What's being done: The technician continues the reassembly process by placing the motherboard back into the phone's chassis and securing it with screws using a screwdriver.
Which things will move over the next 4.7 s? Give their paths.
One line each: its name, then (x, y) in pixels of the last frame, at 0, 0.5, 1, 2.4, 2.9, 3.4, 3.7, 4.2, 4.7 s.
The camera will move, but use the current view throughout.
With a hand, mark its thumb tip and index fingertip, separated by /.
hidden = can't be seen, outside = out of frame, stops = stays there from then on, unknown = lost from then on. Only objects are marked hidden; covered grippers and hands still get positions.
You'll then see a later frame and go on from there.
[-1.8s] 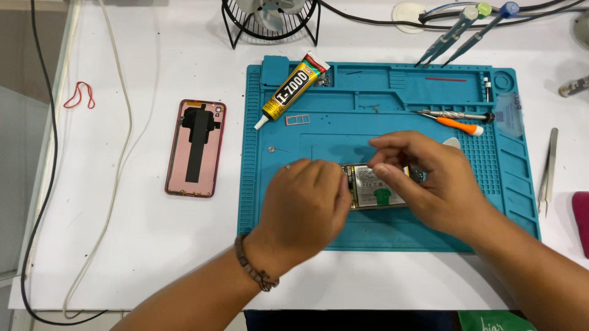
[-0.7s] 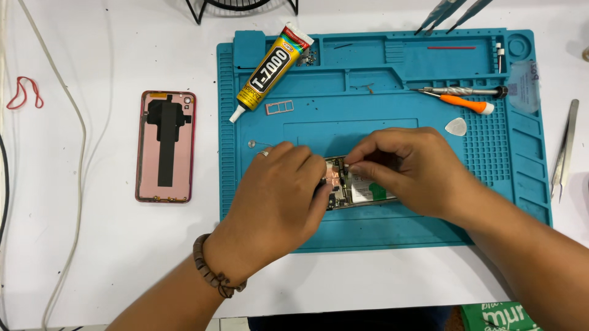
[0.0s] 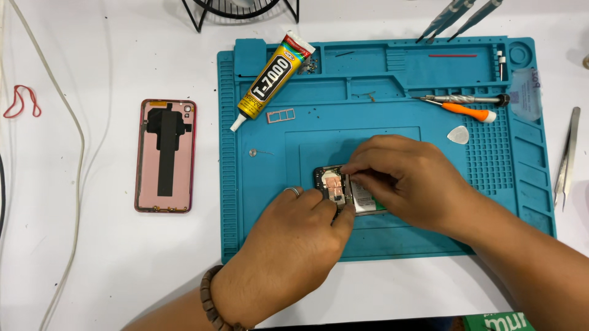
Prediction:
left hand: (321, 226)/(346, 204) (346, 237)/(347, 209) (340, 249)/(348, 211) (328, 230)/(344, 197) (329, 235)/(344, 196) (330, 236)/(345, 195) (330, 235)/(344, 196) (329, 231)/(345, 196) (334, 220)/(339, 201)
right hand: (355, 175)/(344, 174) (348, 175)/(341, 171) (346, 177)/(339, 173) (345, 174)/(342, 167) (348, 177)/(344, 169) (372, 169)/(349, 146) (383, 169)/(364, 138) (387, 160)/(364, 134) (363, 174)/(354, 145)

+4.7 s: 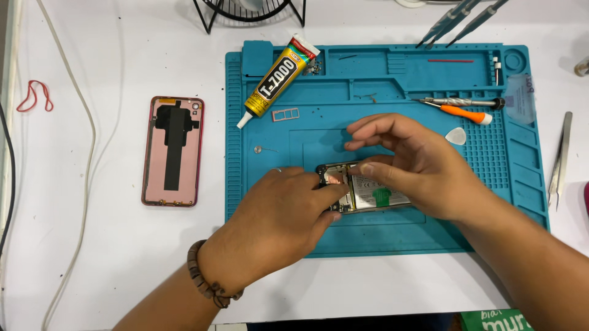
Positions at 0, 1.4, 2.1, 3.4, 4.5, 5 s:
left hand: (336, 215)/(341, 197) (350, 190)/(337, 177) (356, 192)/(347, 175) (355, 193)/(348, 180) (353, 221)/(351, 194) (355, 225)/(349, 195)
right hand: (364, 170)/(356, 142) (385, 148)/(364, 130) (355, 172)/(355, 167) (352, 172)/(352, 168) (350, 164)/(352, 165) (349, 163)/(351, 164)

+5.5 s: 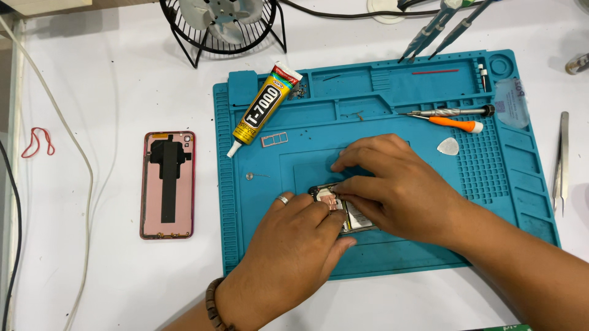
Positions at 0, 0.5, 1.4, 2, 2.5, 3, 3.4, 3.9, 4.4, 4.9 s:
silver precision screwdriver: (451, 112) (451, 112) (451, 112) (441, 111) (470, 83) (447, 142) (418, 149) (436, 185) (432, 189) (429, 191)
open phone chassis with battery: (358, 211) (368, 204) (373, 208) stops
left hand: (353, 244)/(340, 220) (348, 232)/(340, 217) (314, 173)/(306, 157) (308, 140)/(304, 142) (317, 140)/(312, 146) (337, 187)/(340, 178) (341, 190)/(331, 174) (342, 201)/(336, 180) (344, 199)/(338, 180) (346, 195)/(337, 178)
right hand: (338, 195)/(337, 192) (379, 150)/(374, 145) (402, 203)/(394, 152) (464, 114)/(462, 103) (498, 92)/(498, 85) (452, 146)/(457, 134) (420, 145)/(424, 141) (440, 192)/(481, 179) (439, 201)/(478, 188) (435, 202)/(467, 194)

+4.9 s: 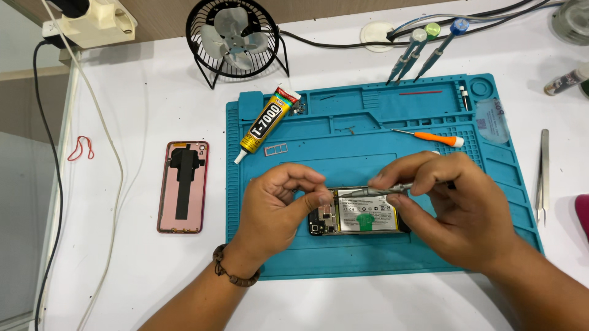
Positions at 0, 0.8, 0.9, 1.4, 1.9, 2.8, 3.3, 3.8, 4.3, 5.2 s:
silver precision screwdriver: (394, 190) (383, 164) (372, 163) (354, 167) (343, 175) (339, 177) (339, 177) (339, 178) (336, 162) (331, 136)
left hand: (329, 195)/(323, 181) (326, 219)/(330, 195) (329, 225)/(327, 206) (333, 230)/(332, 206) (334, 231)/(329, 209) (333, 231)/(326, 214) (333, 232)/(330, 207) (331, 231)/(327, 214) (332, 230)/(326, 214) (323, 202)/(315, 194)
right hand: (400, 200)/(422, 192) (380, 171)/(393, 144) (368, 173)/(374, 149) (346, 179)/(346, 156) (332, 181)/(342, 168) (324, 177)/(349, 174) (319, 179)/(352, 174) (327, 183)/(348, 171) (334, 181)/(337, 182) (331, 144)/(341, 136)

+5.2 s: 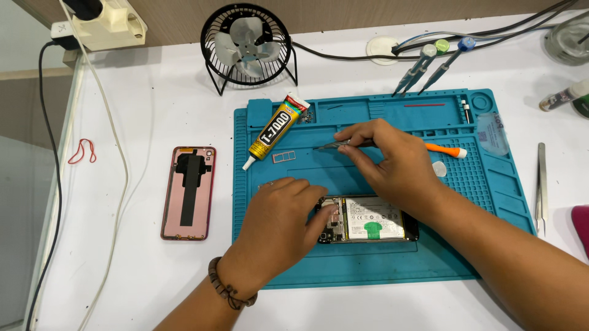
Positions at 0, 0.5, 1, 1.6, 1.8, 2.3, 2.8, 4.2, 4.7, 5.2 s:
silver precision screwdriver: (345, 143) (359, 159) (359, 162) (361, 162) (362, 162) (359, 167) (362, 167) hidden hidden hidden
left hand: (334, 208)/(325, 200) (317, 182)/(308, 171) (310, 179)/(309, 186) (315, 179)/(316, 183) (315, 179)/(313, 184) (317, 181)/(311, 187) (322, 184)/(318, 189) (343, 214)/(333, 198) (327, 190)/(320, 182) (309, 159)/(306, 159)
right hand: (343, 151)/(353, 144) (354, 159)/(374, 152) (355, 163)/(376, 158) (357, 160)/(380, 156) (358, 159)/(382, 154) (352, 169)/(375, 161) (352, 172)/(376, 158) (349, 210)/(354, 211) (347, 212)/(374, 218) (340, 217)/(364, 206)

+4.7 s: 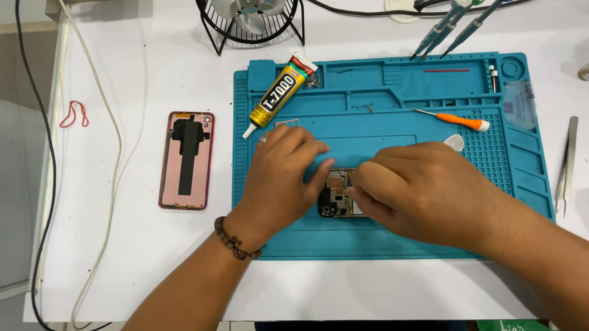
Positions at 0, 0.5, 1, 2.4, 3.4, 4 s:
silver precision screwdriver: hidden hidden (360, 188) (356, 182) (396, 149) (377, 194)
open phone chassis with battery: (358, 198) (358, 198) (358, 198) (358, 198) (358, 198) (372, 194)
left hand: (334, 162)/(327, 153) (316, 128)/(312, 128) (315, 124)/(311, 120) (325, 147)/(316, 122) (322, 151)/(312, 130) (346, 194)/(342, 161)
right hand: (355, 185)/(384, 193) (347, 191)/(374, 180) (359, 192)/(358, 185) (361, 189)/(356, 181) (380, 164)/(425, 163) (364, 204)/(373, 198)

